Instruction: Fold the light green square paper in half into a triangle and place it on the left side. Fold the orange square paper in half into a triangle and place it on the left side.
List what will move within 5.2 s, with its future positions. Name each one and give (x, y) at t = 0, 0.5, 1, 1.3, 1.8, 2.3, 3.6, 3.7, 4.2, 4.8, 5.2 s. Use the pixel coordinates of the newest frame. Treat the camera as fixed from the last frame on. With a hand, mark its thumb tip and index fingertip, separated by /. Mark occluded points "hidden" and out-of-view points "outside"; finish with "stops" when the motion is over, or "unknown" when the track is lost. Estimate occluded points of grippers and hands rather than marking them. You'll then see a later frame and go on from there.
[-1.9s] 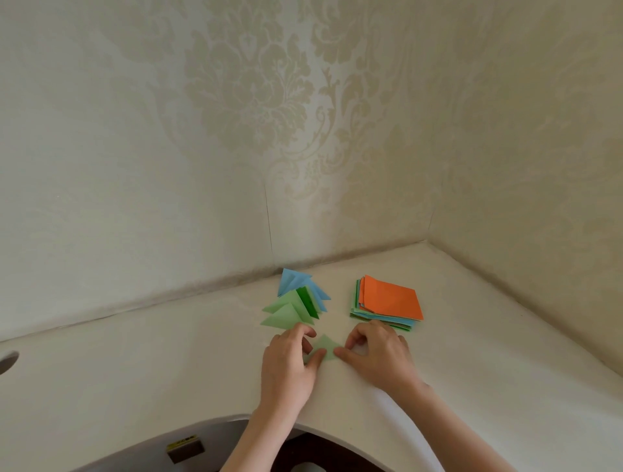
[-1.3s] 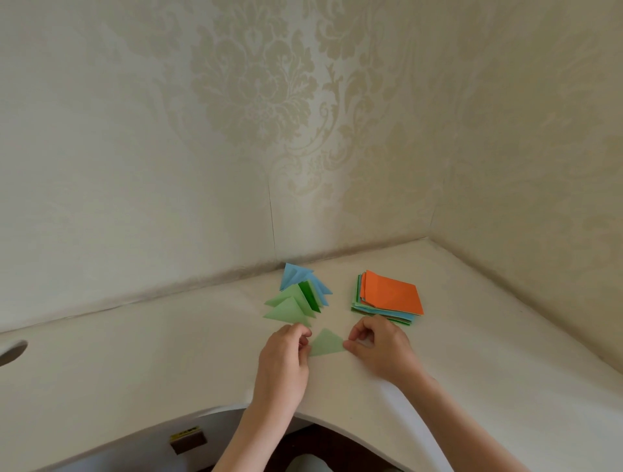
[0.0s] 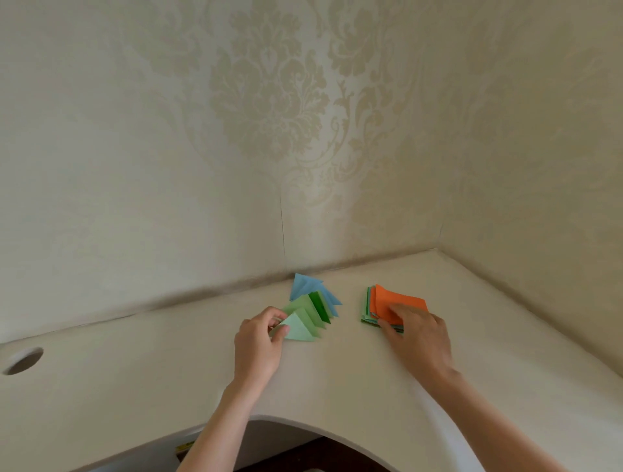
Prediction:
orange paper: (397, 305) (395, 306) (389, 316) (363, 344) (360, 345) (356, 348) (348, 355) (348, 355) (348, 356) (346, 358) (338, 370)
left hand: (287, 326)/(289, 320) (291, 326)/(290, 321) (298, 339)/(295, 325) (334, 370)/(337, 355) (348, 366)/(348, 360) (341, 362)/(344, 357) (345, 363)/(342, 357) (346, 364)/(339, 356) (333, 363)/(332, 352) (348, 372)/(343, 367) (351, 397)/(330, 376)
right hand: (382, 316)/(388, 306) (377, 323)/(386, 310) (385, 319)/(380, 314) (352, 372)/(349, 370) (349, 371)/(354, 355) (352, 373)/(356, 353) (354, 368)/(362, 373) (354, 371)/(367, 375) (357, 375)/(368, 370) (360, 374)/(348, 370) (369, 383)/(347, 350)

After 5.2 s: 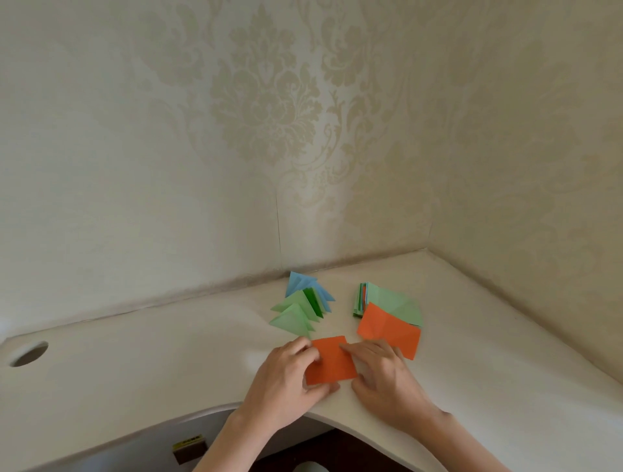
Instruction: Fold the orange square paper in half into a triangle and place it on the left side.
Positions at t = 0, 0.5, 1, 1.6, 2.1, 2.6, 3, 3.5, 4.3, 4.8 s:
orange paper: (330, 359) (321, 353) (317, 350) (314, 354) (317, 354) (308, 346) (289, 330) (290, 332) (284, 334) (284, 334)
orange paper: (389, 330) (389, 330) (389, 330) (389, 330) (389, 330) (387, 322) (370, 335) (349, 346) (364, 335) (365, 335)
left hand: (342, 384)/(322, 365) (312, 365)/(305, 369) (313, 359)/(294, 363) (296, 358)/(282, 362) (317, 352)/(305, 335) (300, 348)/(298, 343) (283, 335)/(281, 322) (284, 336)/(281, 324) (346, 354)/(343, 352) (350, 352)/(342, 348)
right hand: (359, 371)/(339, 341) (338, 366)/(332, 353) (321, 351)/(340, 360) (333, 355)/(343, 350) (338, 355)/(343, 352) (349, 352)/(363, 328) (351, 364)/(366, 345) (340, 366)/(349, 356) (353, 358)/(352, 357) (350, 358)/(348, 328)

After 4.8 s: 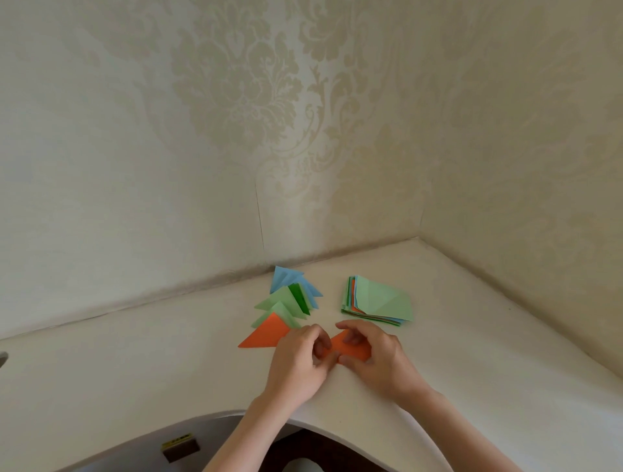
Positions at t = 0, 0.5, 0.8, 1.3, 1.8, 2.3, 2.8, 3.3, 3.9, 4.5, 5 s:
orange paper: (349, 346) (347, 347) (331, 355) (340, 346) (338, 349) (339, 349) (343, 354) (341, 359) (323, 358) stops
left hand: (338, 352)/(330, 348) (320, 353)/(328, 349) (316, 364)/(333, 346) (323, 357)/(330, 346) (335, 360)/(335, 350) (335, 355)/(330, 337) (324, 354)/(334, 350) (350, 375)/(339, 364) (317, 362)/(311, 358) (306, 362)/(306, 360) (319, 352)/(314, 338)
right hand: (338, 358)/(336, 327) (340, 354)/(341, 344) (340, 352)/(341, 357) (342, 370)/(347, 365) (339, 365)/(345, 365) (340, 364)/(356, 363) (356, 360)/(347, 332) (355, 368)/(349, 364) (332, 356)/(345, 360) stops

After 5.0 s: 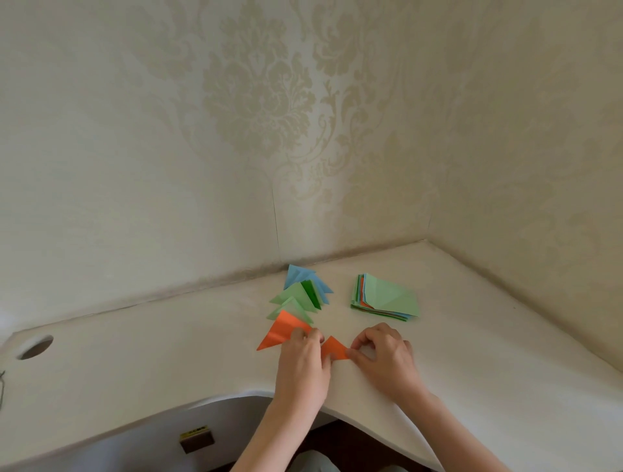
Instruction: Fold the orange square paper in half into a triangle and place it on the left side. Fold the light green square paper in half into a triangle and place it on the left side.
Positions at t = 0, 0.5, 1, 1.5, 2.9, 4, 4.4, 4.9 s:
orange paper: (333, 349) (319, 343) (289, 328) (294, 322) stops
light green paper: (390, 295) (390, 295) (386, 294) (381, 299) (348, 336) stops
left hand: (329, 341)/(325, 329) (309, 342)/(316, 331) (274, 339)/(276, 329) (279, 328)/(282, 326) (342, 357)/(333, 358) (316, 359)/(331, 347) (335, 357)/(336, 357) (350, 353)/(341, 338)
right hand: (344, 348)/(354, 347) (344, 343)/(354, 343) (378, 310)/(384, 296) (374, 315)/(374, 314) (340, 357)/(343, 347) (345, 355)/(348, 359) (359, 360)/(362, 363) (350, 354)/(365, 363)

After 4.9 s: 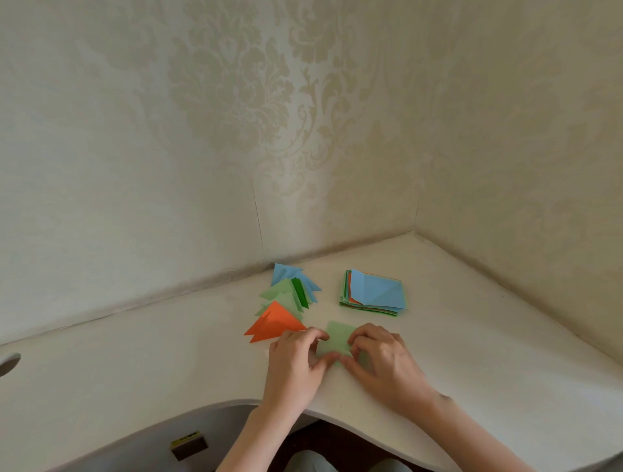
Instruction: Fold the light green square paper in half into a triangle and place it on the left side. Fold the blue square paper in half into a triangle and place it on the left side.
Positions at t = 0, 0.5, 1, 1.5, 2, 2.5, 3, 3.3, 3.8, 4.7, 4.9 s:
light green paper: (338, 341) (344, 342) (345, 345) (346, 352) (332, 346) (331, 345) (330, 348) (329, 348) (333, 346) (278, 332) (280, 332)
blue paper: (377, 291) (377, 291) (377, 291) (377, 291) (377, 291) (377, 291) (377, 291) (377, 291) (377, 291) (366, 289) (363, 292)
left hand: (340, 353)/(331, 338) (333, 350)/(330, 336) (318, 347)/(325, 340) (357, 375)/(337, 361) (319, 361)/(308, 360) (327, 360)/(308, 359) (303, 358)/(298, 358) (299, 368)/(310, 350) (329, 344)/(322, 332) (270, 339)/(266, 328) (270, 339)/(270, 335)
right hand: (341, 355)/(356, 362) (341, 362)/(354, 355) (350, 362)/(354, 323) (359, 364)/(355, 353) (348, 345)/(353, 347) (334, 342)/(356, 343) (348, 347)/(363, 341) (352, 347)/(363, 343) (353, 345)/(362, 344) (364, 311)/(362, 312) (357, 308)/(357, 308)

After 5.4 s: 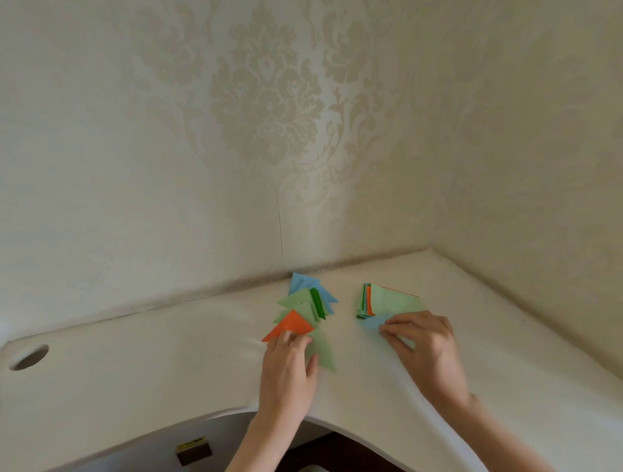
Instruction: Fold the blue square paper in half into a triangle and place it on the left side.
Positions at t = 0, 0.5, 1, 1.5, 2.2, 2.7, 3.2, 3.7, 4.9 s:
light green paper: (317, 348) (292, 349) (290, 348) (276, 337) (269, 337) stops
blue paper: (384, 324) (369, 351) (369, 352) (368, 351) (360, 344) (357, 346) (354, 347) (357, 352) (359, 354)
left hand: (313, 354)/(310, 341) (307, 369)/(292, 356) (308, 346)/(282, 325) (259, 330)/(260, 322) (348, 362)/(345, 362) (348, 361)/(345, 355) (329, 368)/(346, 351) (347, 364)/(348, 363) (332, 357)/(340, 357)
right hand: (386, 331)/(386, 331) (368, 374)/(364, 370) (368, 376)/(364, 370) (368, 376)/(364, 371) (352, 370)/(356, 368) (352, 368)/(351, 343) (348, 365)/(354, 363) (369, 369)/(365, 370) (361, 365)/(357, 337)

